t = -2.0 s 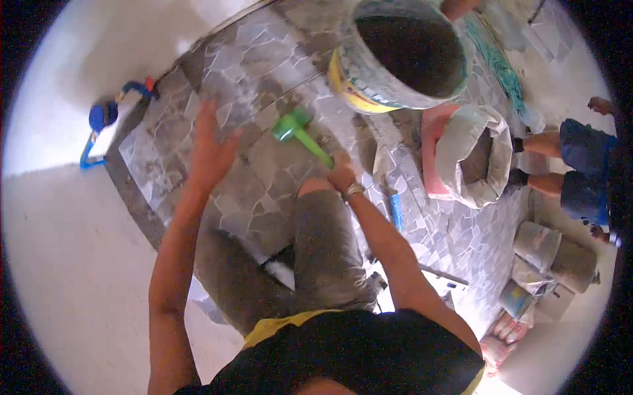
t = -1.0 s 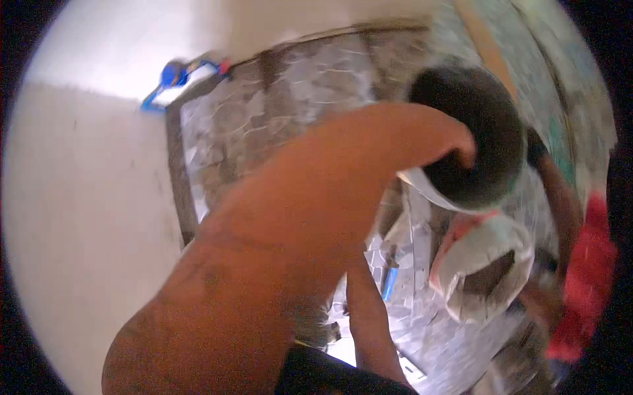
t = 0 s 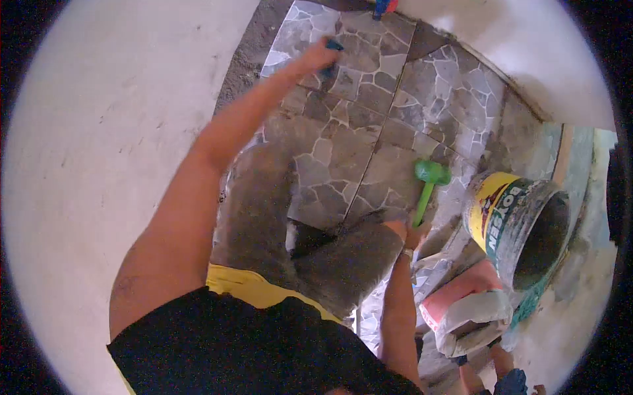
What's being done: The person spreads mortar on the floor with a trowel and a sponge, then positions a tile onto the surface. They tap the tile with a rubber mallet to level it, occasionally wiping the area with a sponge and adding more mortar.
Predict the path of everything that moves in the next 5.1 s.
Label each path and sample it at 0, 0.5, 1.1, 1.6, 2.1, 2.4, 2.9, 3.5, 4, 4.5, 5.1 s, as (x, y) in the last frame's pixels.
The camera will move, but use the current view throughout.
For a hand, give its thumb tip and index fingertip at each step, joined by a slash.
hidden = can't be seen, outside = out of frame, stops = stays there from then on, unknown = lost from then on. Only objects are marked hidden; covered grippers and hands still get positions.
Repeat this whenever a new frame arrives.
blue sponge: (331, 54) (315, 97) (280, 70) (321, 74) (331, 59) (332, 46) (336, 15) (303, 20) (332, 9) (315, 14) (329, 92)
left hand: (339, 55)/(331, 40) (310, 103)/(316, 90) (275, 73)/(284, 64) (315, 70)/(322, 59) (326, 63)/(326, 57) (327, 47)/(332, 38) (331, 17)/(334, 7) (304, 25)/(299, 18) (335, 10)/(327, 6) (317, 13)/(309, 7) (325, 91)/(330, 85)

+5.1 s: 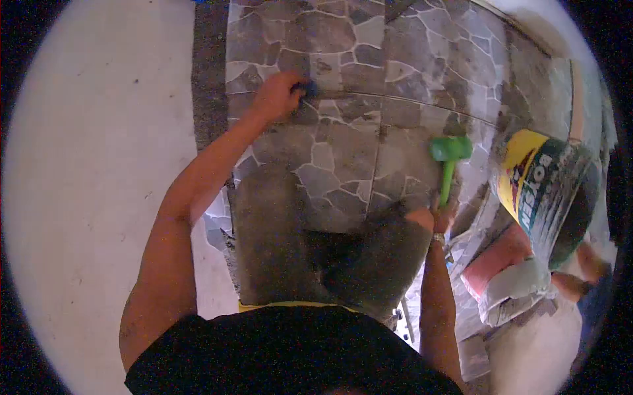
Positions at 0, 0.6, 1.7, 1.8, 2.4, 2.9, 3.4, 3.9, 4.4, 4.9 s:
blue sponge: (307, 90) (289, 89) outside outside (302, 36) (279, 4) outside (295, 91) (338, 87) (221, 97)
left hand: (301, 91)/(305, 81) (282, 109)/(294, 94) outside (291, 14)/(287, 5) (295, 38)/(294, 30) (281, 15)/(282, 5) outside (284, 93)/(293, 79) (331, 92)/(340, 80) (218, 101)/(223, 87)

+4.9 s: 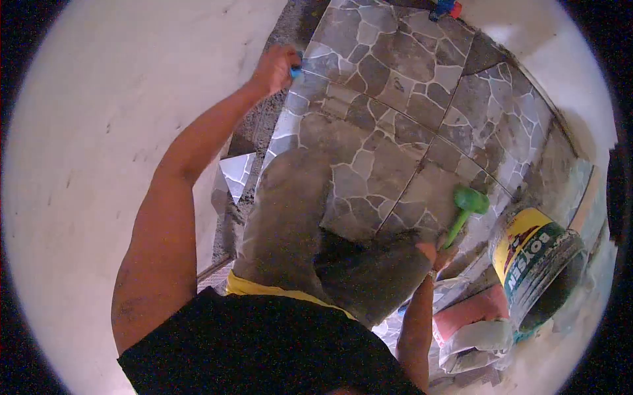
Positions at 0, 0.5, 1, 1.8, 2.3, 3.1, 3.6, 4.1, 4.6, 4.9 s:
blue sponge: (296, 69) (277, 98) (396, 4) (368, 120) (552, 347) hidden hidden hidden hidden hidden
green rubber mallet: (467, 210) (466, 211) (465, 212) (464, 210) (471, 198) (463, 212) (459, 220) stops
blue-handled trowel: hidden hidden hidden (434, 286) (434, 286) (434, 286) (439, 276) (443, 361) (472, 358) (479, 348)
left hand: (291, 71)/(301, 60) (277, 93)/(283, 89) outside (365, 113)/(365, 105) (552, 351)/(556, 335) (523, 310)/(522, 287) (249, 274)/(254, 262) (258, 271)/(255, 255) (261, 282)/(248, 258) (252, 255)/(243, 243)
right hand: (440, 235)/(449, 241) (439, 237)/(450, 242) (440, 237)/(454, 242) (440, 234)/(452, 242) (439, 234)/(449, 237) (442, 239)/(449, 239) (423, 291)/(433, 294) (424, 372)/(438, 370) (462, 368)/(464, 369) (478, 355)/(479, 355)

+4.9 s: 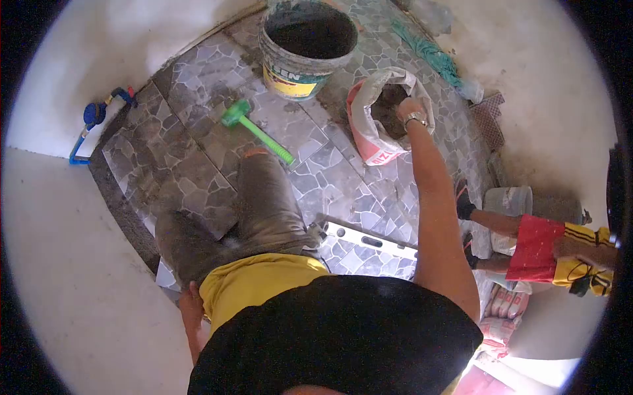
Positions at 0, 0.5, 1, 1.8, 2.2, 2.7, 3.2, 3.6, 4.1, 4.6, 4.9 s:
blue-handled trowel: (396, 107) (396, 120) (412, 126) (178, 91) (93, 165) (103, 146) (101, 155) (107, 145) (114, 134) (120, 126) (137, 118)
left hand: (193, 285)/(192, 291) (197, 276)/(189, 272) (187, 277)/(183, 282) (175, 177)/(177, 171) (170, 169)/(170, 166) (169, 169)/(170, 166) (163, 170)/(163, 167) (167, 170)/(167, 166) (167, 169)/(168, 166) (165, 167)/(167, 167) (165, 174)/(164, 173)
right hand: (402, 107)/(406, 107) (406, 123)/(410, 120) (422, 141)/(428, 144) (188, 96)/(184, 80) (102, 157)/(102, 151) (110, 144)/(117, 136) (105, 152)/(110, 148) (113, 146)/(117, 143) (123, 135)/(128, 130) (129, 125)/(137, 120) (147, 121)/(154, 113)

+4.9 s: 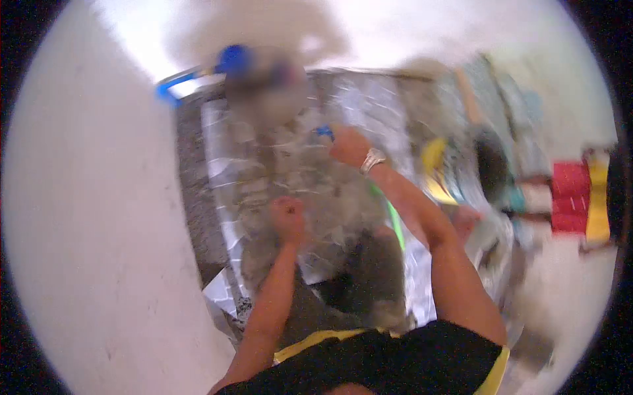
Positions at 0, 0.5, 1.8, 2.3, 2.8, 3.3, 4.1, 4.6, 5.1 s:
blue-handled trowel: (309, 123) (510, 282) (530, 267) (439, 176) (265, 99) (262, 103) (263, 100) (259, 95) (247, 104)
left hand: (297, 204)/(296, 202) (272, 228)/(258, 214) (265, 266)/(249, 254) (277, 237)/(266, 226) (279, 232)/(271, 223) stops
right hand: (326, 143)/(334, 138) (513, 305)/(516, 302) (525, 289)/(531, 284) (449, 198)/(456, 181) (279, 112)/(290, 112) (264, 119)/(265, 123) (264, 117)/(265, 115) (257, 118)/(257, 114) (245, 125)/(247, 119)

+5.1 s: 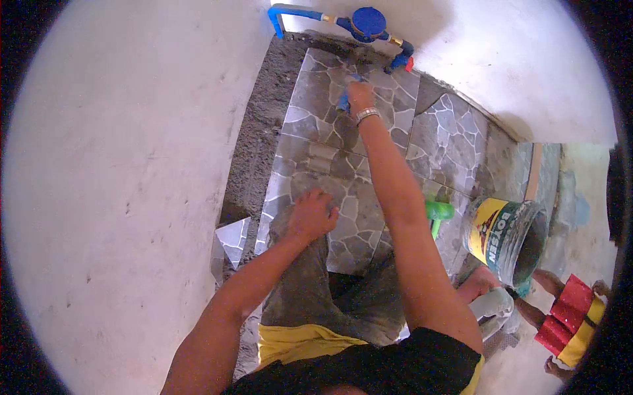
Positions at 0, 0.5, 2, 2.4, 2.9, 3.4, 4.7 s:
blue-handled trowel: (358, 71) (344, 69) (251, 90) (405, 145) (448, 284) stops
left hand: (334, 211)/(329, 199) (333, 210)/(327, 198) (338, 213)/(331, 197) (336, 212)/(330, 198) (467, 261)/(486, 252) (498, 245)/(501, 238) (543, 236)/(541, 237)
right hand: (347, 90)/(350, 85) (334, 90)/(335, 89) (246, 106)/(253, 108) (405, 186)/(412, 173) (435, 300)/(444, 301) stops

